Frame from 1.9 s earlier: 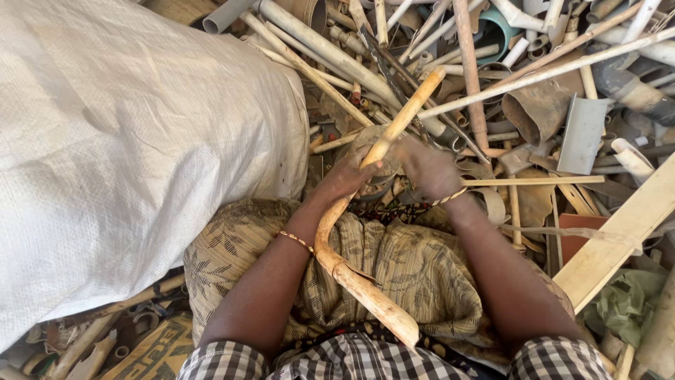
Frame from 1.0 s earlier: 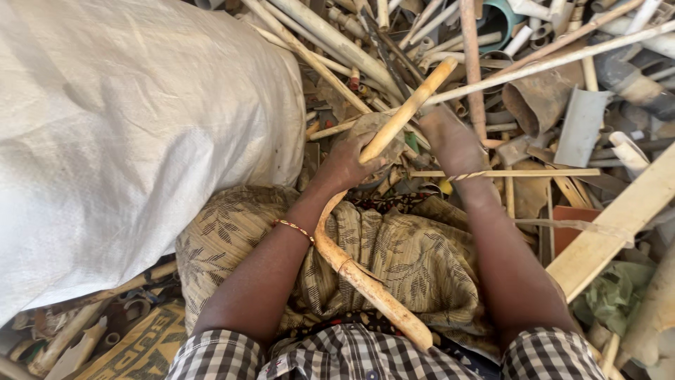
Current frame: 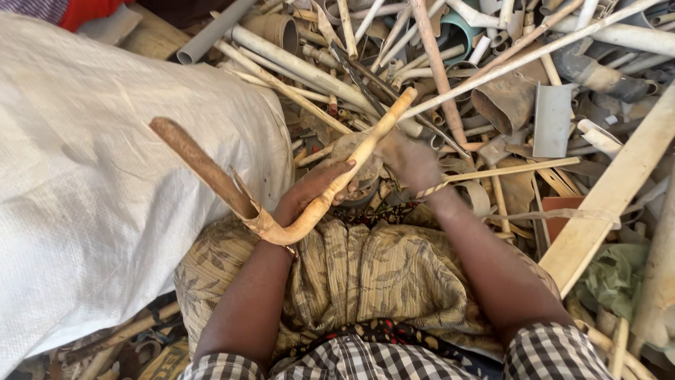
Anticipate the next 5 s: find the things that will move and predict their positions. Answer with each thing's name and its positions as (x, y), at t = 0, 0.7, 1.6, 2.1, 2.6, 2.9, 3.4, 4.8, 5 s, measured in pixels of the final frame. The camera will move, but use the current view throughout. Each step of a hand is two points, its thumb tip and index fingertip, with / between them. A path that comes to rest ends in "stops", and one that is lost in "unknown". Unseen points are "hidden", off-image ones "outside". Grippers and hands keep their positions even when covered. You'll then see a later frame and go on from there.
bent orange-stained plastic pipe: (320, 206) (310, 206) (310, 158) (307, 166) (377, 142) (391, 163) (378, 166) (338, 156) (338, 155)
small knife with wooden handle: (405, 131) (401, 134) (375, 207) (369, 205) (508, 106) (519, 108) (497, 103) (383, 148) (382, 149)
left hand: (354, 164)/(361, 172) (349, 156)/(355, 173) (308, 136)/(308, 133) (292, 133)/(286, 133) (356, 154)/(353, 142) (355, 152)/(383, 150) (372, 162)/(390, 161) (364, 151)/(363, 146) (362, 152)/(362, 143)
right hand: (397, 143)/(400, 141) (416, 130)/(415, 128) (350, 242)/(331, 188) (343, 215)/(361, 185) (475, 115)/(490, 106) (485, 115)/(496, 111) (467, 109)/(466, 114) (390, 158)/(392, 152) (385, 154)/(390, 150)

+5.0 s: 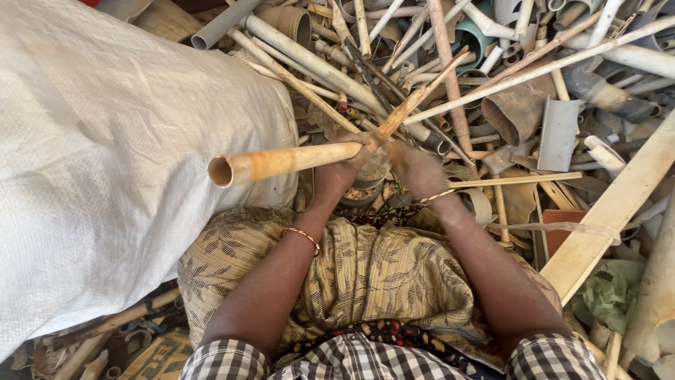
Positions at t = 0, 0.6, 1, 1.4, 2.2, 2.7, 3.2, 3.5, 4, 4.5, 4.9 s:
bent orange-stained plastic pipe: (346, 151) (346, 149) (347, 146) (345, 144) (343, 146) (345, 148) (343, 147) (342, 144) (331, 141) stops
small knife with wooden handle: (388, 148) (389, 160) (397, 162) (390, 178) (386, 176) (388, 171) (401, 153) (400, 153) (391, 184) (402, 176) (399, 184)
left hand: (370, 150)/(370, 141) (367, 150)/(365, 144) (367, 158)/(360, 149) (367, 155)/(356, 152) (365, 154)/(358, 150) (367, 155)/(358, 153) (362, 156)/(358, 152) (363, 152)/(356, 148) (354, 150)/(347, 148) stops
right hand: (391, 153)/(396, 149) (392, 152)/(403, 140) (395, 169)/(404, 166) (410, 183)/(396, 171) (391, 176)/(397, 174) (391, 165)/(397, 157) (408, 159)/(419, 161) (401, 164)/(409, 157) (399, 184)/(400, 185) (413, 191)/(405, 174) (405, 194)/(407, 187)

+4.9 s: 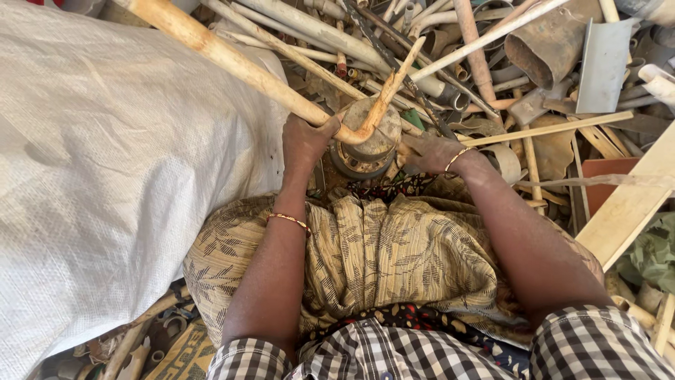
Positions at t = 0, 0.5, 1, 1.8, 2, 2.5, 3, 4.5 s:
bent orange-stained plastic pipe: (315, 115) (315, 113) (328, 119) (331, 119) (332, 119) (335, 121) (332, 120) (319, 120)
small knife with wooden handle: (401, 150) (407, 131) (368, 150) (384, 128) (368, 139) (377, 134) (369, 139) (367, 150)
left hand: (340, 117)/(330, 122) (340, 117)/(328, 120) (349, 123)/(337, 116) (350, 124)/(338, 119) (352, 124)/(340, 116) (353, 127)/(345, 118) (351, 129)/(343, 120) (342, 125)/(331, 122)
right hand: (407, 160)/(410, 152) (413, 144)/(421, 133) (374, 158)/(381, 168) (388, 140)/(403, 139) (373, 147)/(372, 161) (377, 145)/(396, 144) (373, 149)/(373, 163) (367, 151)/(376, 144)

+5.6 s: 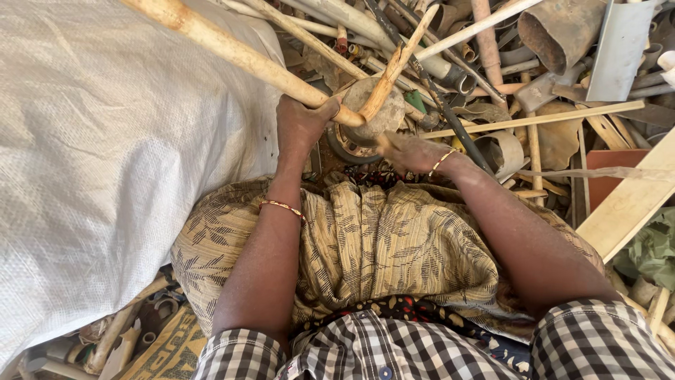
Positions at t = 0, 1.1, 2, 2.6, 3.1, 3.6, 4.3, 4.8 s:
bent orange-stained plastic pipe: (313, 98) (329, 101) (322, 95) (322, 95) (324, 97) (323, 96) (325, 95) (332, 109)
small knife with wooden handle: (378, 140) (374, 128) (357, 130) (360, 131) (369, 132) (373, 130) (360, 124) (385, 116)
left hand: (339, 99)/(332, 104) (356, 108)/(345, 101) (337, 69)/(327, 92) (330, 66)/(327, 87) (329, 66)/(324, 89) (325, 67)/(320, 89) (339, 79)/(343, 67) (357, 97)/(362, 90)
right hand: (380, 146)/(388, 153) (380, 138)/(384, 146) (364, 141)/(368, 157) (360, 149)/(364, 143) (363, 137)/(362, 151) (363, 137)/(364, 151) (366, 131)/(375, 114) (377, 128)/(390, 134)

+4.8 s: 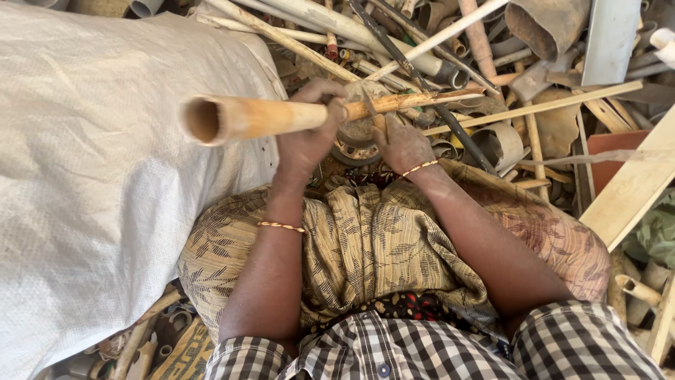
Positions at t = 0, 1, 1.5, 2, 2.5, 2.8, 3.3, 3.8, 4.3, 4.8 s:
bent orange-stained plastic pipe: (316, 115) (323, 106) (327, 109) (318, 106) (308, 102) (300, 96) (294, 95) (303, 95) (325, 93) (375, 106)
small knife with wooden handle: (376, 116) (370, 126) (381, 116) (373, 127) (381, 119) (382, 120) (381, 133) (400, 91) (410, 107) (478, 102)
left hand: (340, 102)/(344, 94) (354, 100)/(324, 93) (357, 103)/(321, 86) (347, 95)/(323, 93) (335, 89)/(310, 85) (323, 84)/(310, 89) (309, 77)/(287, 84) (305, 74)/(300, 85) (299, 77)/(312, 84) (356, 124)/(340, 81)
right hand: (368, 129)/(383, 133) (370, 130)/(381, 138) (375, 120)/(399, 132) (371, 133)/(383, 128) (409, 144)/(386, 118) (397, 135)/(384, 119) (375, 139)/(381, 121) (398, 103)/(399, 107) (395, 124)/(397, 96) (450, 128)/(445, 97)

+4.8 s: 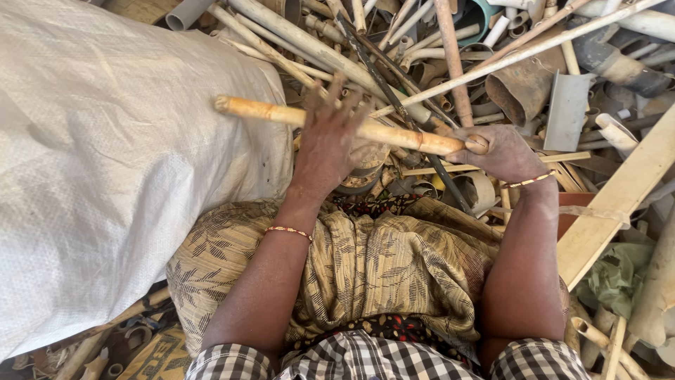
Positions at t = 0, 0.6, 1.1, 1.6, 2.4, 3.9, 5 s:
bent orange-stained plastic pipe: (385, 134) (387, 124) (407, 108) (374, 20) (297, 86) (294, 94) (299, 103)
small knife with wooden handle: (475, 142) (469, 126) (526, 99) (530, 91) (413, 127) hidden hidden
round metal anvil block: (362, 160) (362, 160) (362, 160) (362, 160) (362, 160) (355, 148) (355, 147)
left hand: (373, 144)/(368, 103) (368, 133)/(377, 110) (379, 110)/(389, 96) (355, 65)/(340, 46) (296, 87)/(311, 85) (290, 88)/(302, 86) (290, 84)/(304, 89)
right hand: (449, 162)/(446, 136) (448, 141)/(447, 114) (507, 96)/(518, 93) (509, 93)/(521, 87) (400, 147)/(414, 120) (366, 163)/(364, 137) (371, 154)/(366, 131)

